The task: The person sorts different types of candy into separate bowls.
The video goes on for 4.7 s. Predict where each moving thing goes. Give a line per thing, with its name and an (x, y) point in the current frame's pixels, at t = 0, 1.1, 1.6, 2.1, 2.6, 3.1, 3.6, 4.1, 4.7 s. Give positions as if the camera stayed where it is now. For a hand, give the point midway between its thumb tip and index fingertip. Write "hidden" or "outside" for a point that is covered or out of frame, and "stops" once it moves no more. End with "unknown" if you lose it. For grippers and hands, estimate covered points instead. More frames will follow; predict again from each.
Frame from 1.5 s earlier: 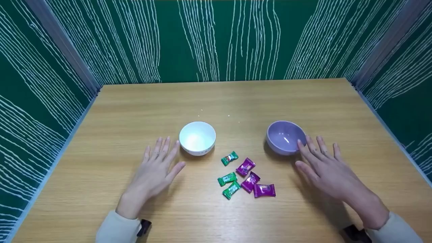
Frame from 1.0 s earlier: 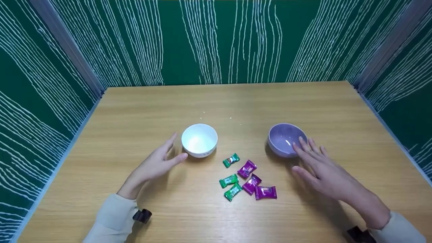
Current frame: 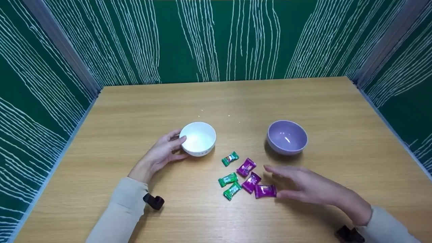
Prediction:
purple wrapped candy: (265, 192) (263, 190) (266, 189) (263, 184) (255, 179) (242, 169) (221, 148) (198, 140) (193, 139)
right hand: (278, 181) (270, 188) (273, 181) (268, 177) (260, 172) (249, 163) (228, 141) (206, 131) (202, 132)

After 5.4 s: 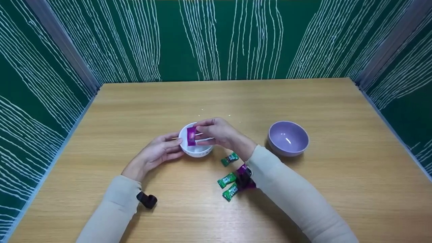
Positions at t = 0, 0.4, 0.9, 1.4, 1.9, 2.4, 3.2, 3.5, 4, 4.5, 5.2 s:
purple wrapped candy: (192, 136) (202, 146) stops
purple wrapped candy: (248, 184) (248, 184) (248, 184) (248, 184) (245, 185) (247, 186) (248, 183) (249, 182) (242, 174) (225, 161) (199, 140)
right hand: (203, 127) (205, 127) (225, 141) (250, 166) (250, 180) (253, 184) (254, 180) (255, 179) (246, 171) (232, 156) (207, 136)

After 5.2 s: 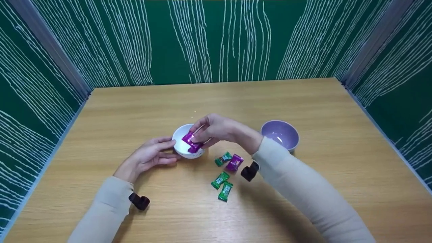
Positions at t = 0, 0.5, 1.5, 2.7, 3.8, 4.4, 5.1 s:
right hand: (200, 136) (196, 133) (197, 131) (233, 146) (241, 161) (239, 162) (235, 158)

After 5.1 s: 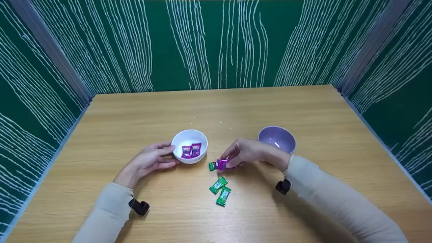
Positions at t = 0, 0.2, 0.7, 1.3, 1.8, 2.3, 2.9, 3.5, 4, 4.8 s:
purple wrapped candy: (224, 164) (225, 163) (223, 160) (218, 160) (206, 150) (196, 142) (189, 142) (188, 148) stops
left hand: (183, 145) (183, 146) (183, 145) (184, 146) (182, 146) (183, 146) (183, 146) (183, 146) (183, 145) (177, 132)
right hand: (233, 163) (234, 163) (230, 160) (224, 158) (212, 146) (203, 137) (198, 134) (197, 132) (197, 131) (227, 124)

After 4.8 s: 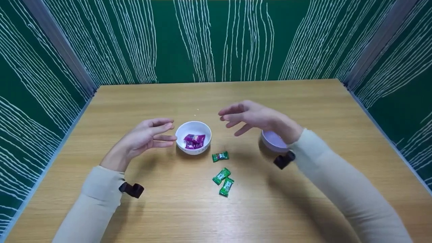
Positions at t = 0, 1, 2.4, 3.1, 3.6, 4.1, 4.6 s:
green wrapped candy: (221, 176) (221, 176) (221, 176) (225, 175) (225, 175) (226, 173) (229, 169)
left hand: (182, 122) (228, 155) (236, 168) (236, 172) (236, 175) (236, 173) (240, 170)
right hand: (231, 116) (308, 116) (299, 124) stops

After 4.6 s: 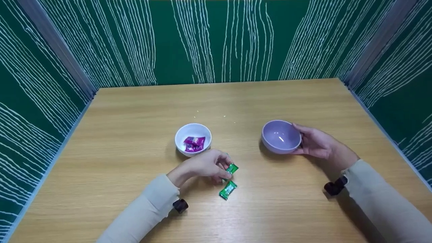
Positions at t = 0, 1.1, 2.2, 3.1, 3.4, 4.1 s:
green wrapped candy: (230, 171) (250, 163) (277, 134) (278, 143) stops
left hand: (241, 172) (260, 161) (284, 127) (286, 126) (284, 127) (245, 148)

